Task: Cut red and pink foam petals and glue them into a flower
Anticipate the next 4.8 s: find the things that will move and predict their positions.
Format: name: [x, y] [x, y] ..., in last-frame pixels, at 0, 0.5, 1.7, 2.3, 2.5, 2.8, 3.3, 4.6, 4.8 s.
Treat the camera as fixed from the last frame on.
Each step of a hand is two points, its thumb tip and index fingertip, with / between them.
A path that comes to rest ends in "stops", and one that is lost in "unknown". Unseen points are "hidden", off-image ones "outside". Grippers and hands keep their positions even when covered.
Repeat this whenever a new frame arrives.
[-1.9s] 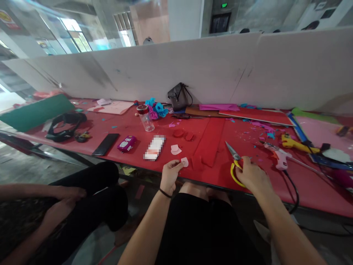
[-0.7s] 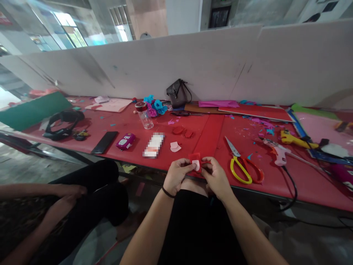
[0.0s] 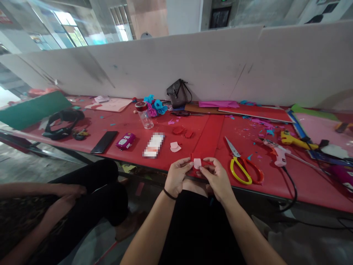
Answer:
yellow and red handled scissors: [239, 161] [239, 161] [239, 161] [239, 161] [239, 161] [239, 161] [239, 161] [225, 197] [224, 194]
pink petal template: [197, 163] [197, 162] [198, 165] [200, 164] [199, 164] [199, 164] [200, 163] [193, 154] [196, 158]
small red petal piece: [196, 158] [197, 157] [199, 161] [201, 162] [202, 162] [202, 162] [204, 162] [195, 158] [198, 162]
left hand: [196, 163]/[193, 159] [197, 162]/[195, 157] [201, 165]/[197, 159] [205, 166]/[201, 167] [204, 166]/[200, 167] [203, 164]/[200, 166] [205, 164]/[203, 165] [194, 154]/[190, 154] [199, 158]/[193, 159]
right hand: [199, 166]/[203, 161] [199, 167]/[199, 161] [202, 160]/[204, 162] [204, 162]/[210, 156] [203, 164]/[210, 157] [203, 164]/[209, 157] [206, 163]/[210, 157] [230, 204]/[218, 197] [225, 200]/[214, 192]

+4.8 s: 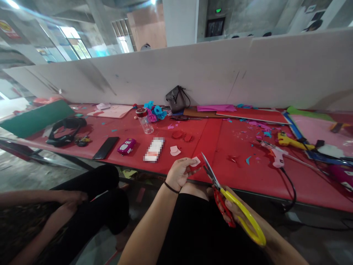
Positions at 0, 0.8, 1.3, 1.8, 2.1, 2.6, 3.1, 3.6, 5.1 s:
yellow and red handled scissors: [223, 195] [220, 191] [222, 170] [216, 166] [214, 168] [217, 168] [214, 178] [212, 189] [216, 194]
pink petal template: [195, 161] [194, 160] [197, 157] [204, 170] [206, 179] [204, 170] [195, 160] [195, 161] [194, 163]
small red petal piece: [196, 164] [195, 164] [199, 159] [204, 168] [206, 174] [203, 167] [195, 158] [196, 159] [194, 161]
left hand: [198, 161]/[192, 163] [197, 160]/[190, 162] [196, 157]/[194, 159] [207, 172]/[205, 171] [208, 177]/[204, 176] [205, 169]/[202, 172] [194, 162]/[191, 163] [195, 161]/[190, 166] [196, 162]/[188, 164]
right hand: [224, 201]/[214, 194] [212, 195]/[212, 191] [209, 173]/[215, 172] [204, 173]/[210, 160] [206, 178]/[207, 163] [204, 171]/[211, 160] unknown

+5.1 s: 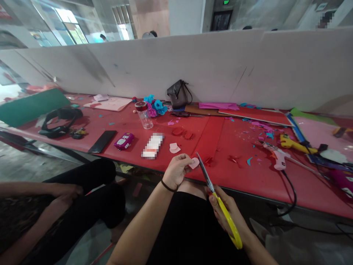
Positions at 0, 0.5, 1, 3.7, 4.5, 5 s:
yellow and red handled scissors: [216, 196] [217, 195] [219, 195] [219, 196] [237, 163] [242, 161]
pink petal template: [194, 163] [195, 163] [198, 165] [195, 165] [187, 159] [178, 158]
small red petal piece: [195, 160] [195, 160] [197, 162] [195, 163] [188, 161] [178, 160]
left hand: [197, 161]/[188, 162] [199, 161]/[193, 163] [204, 164]/[198, 164] [201, 163]/[196, 164] [191, 158]/[187, 160] [181, 157]/[178, 160]

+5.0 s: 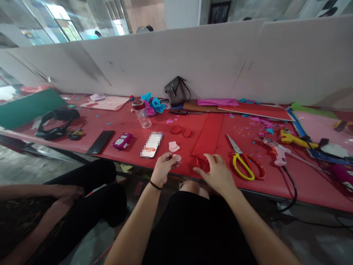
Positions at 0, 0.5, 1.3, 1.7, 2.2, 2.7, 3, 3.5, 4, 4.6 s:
pink petal template: [177, 158] [173, 153] [187, 154] stops
small red petal piece: [178, 160] [174, 152] [200, 149] [198, 150] [198, 150] [196, 151] [198, 151] [198, 151] [199, 145] [196, 136]
left hand: [181, 156]/[178, 159] [177, 152]/[175, 146] [189, 154]/[192, 146] [196, 150]/[197, 151] [192, 148]/[192, 150] [190, 151]/[190, 148] [194, 153]/[194, 152] [195, 154]/[196, 151] [187, 152]/[186, 146] [186, 155]/[190, 154]
right hand: [202, 165]/[207, 156] [172, 186]/[166, 181] [199, 150]/[201, 149] [200, 151]/[202, 150] [201, 151]/[202, 154] [201, 152]/[202, 154] [201, 153]/[202, 154] [200, 154]/[200, 155] [199, 145]/[202, 145] [214, 144]/[212, 142]

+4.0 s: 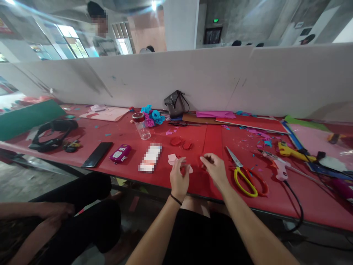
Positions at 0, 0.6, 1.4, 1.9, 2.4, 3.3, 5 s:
small red petal piece: [200, 158] [196, 149] stops
left hand: [187, 166]/[187, 159] [186, 168]/[190, 167] stops
right hand: [200, 158]/[202, 158] [214, 158]/[213, 155] unknown

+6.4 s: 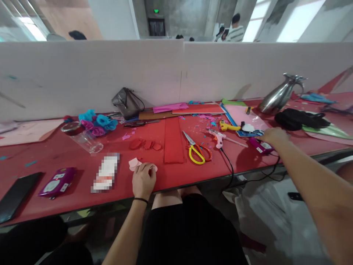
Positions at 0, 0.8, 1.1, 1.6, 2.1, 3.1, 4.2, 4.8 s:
pink petal template: [154, 168] [155, 169] [156, 168] [154, 169] [160, 166] [158, 164] [185, 154] [184, 156]
left hand: [153, 168]/[155, 166] [155, 169]/[154, 168] [157, 169]/[156, 168] [154, 169]/[151, 165] [140, 174]/[145, 170] [136, 152]/[141, 152] [167, 161]/[165, 163] [170, 159]/[165, 156]

